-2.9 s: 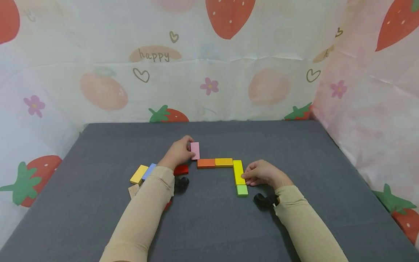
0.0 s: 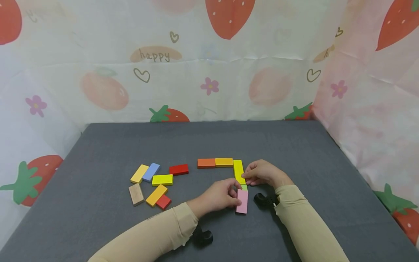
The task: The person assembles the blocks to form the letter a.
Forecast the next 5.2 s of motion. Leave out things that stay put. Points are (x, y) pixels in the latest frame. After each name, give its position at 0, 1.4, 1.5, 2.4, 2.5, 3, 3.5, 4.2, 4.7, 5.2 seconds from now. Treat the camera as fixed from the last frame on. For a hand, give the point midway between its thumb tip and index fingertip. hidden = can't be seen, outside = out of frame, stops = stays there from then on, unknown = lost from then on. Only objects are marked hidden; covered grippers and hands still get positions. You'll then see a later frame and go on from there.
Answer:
left hand: (237, 192) (236, 197) (236, 198) (237, 212) (238, 212) (238, 212) (235, 206) (215, 184) (188, 165) (174, 160)

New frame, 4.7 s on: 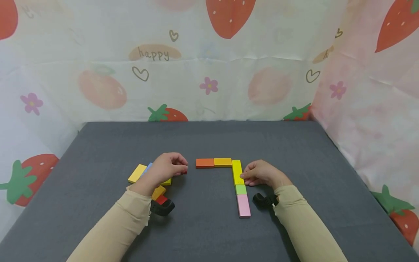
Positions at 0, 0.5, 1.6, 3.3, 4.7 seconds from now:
long red rectangular block: (181, 171) (181, 171) (178, 170) (188, 169) (222, 185)
left hand: (187, 165) (173, 160) (176, 167) (186, 166) (218, 180)

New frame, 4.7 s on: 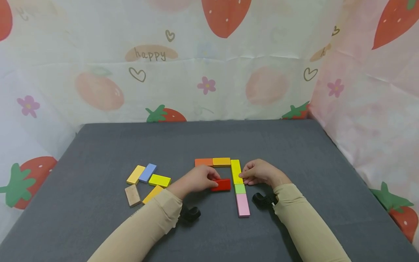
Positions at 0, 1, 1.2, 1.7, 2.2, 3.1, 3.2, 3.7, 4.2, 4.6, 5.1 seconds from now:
left hand: (217, 180) (220, 179) (219, 179) (220, 181) (212, 176) (177, 170) (174, 171) (163, 172) (158, 175) (159, 177) (160, 179)

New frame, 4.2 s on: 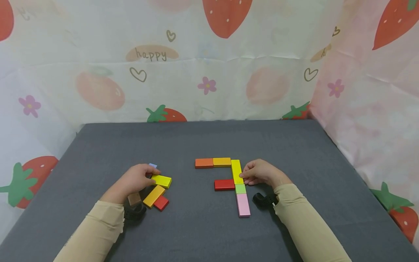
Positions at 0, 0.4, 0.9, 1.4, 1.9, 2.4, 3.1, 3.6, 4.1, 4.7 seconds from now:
bright yellow rectangular block: (162, 181) (161, 181) (161, 181) (159, 179) (160, 175) (173, 171) (195, 178) (202, 184) stops
left hand: (159, 175) (160, 177) (160, 178) (160, 175) (160, 171) (172, 167) (193, 173) (200, 178) stops

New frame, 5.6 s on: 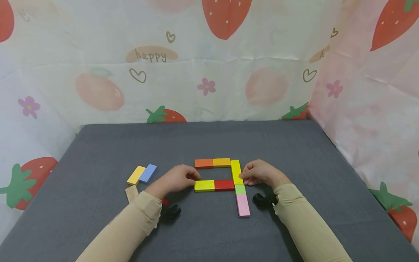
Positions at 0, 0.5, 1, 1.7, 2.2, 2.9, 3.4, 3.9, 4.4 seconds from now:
orange-yellow rectangular block: (155, 197) (155, 197) (155, 197) (155, 197) (154, 199) (156, 199) (157, 194) (164, 189) (174, 189)
left hand: (197, 178) (185, 174) (170, 178) (158, 189) (159, 191) (162, 190) (162, 186) (169, 180) (178, 180)

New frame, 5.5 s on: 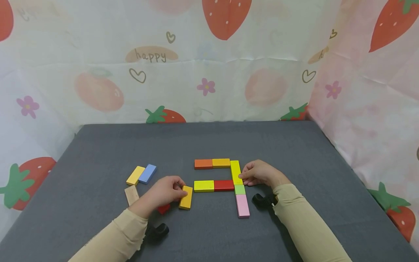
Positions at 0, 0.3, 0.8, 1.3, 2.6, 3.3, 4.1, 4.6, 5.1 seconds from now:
left hand: (186, 188) (186, 188) (187, 188) (188, 188) (168, 182) (137, 182) (137, 190) (139, 190) (140, 187)

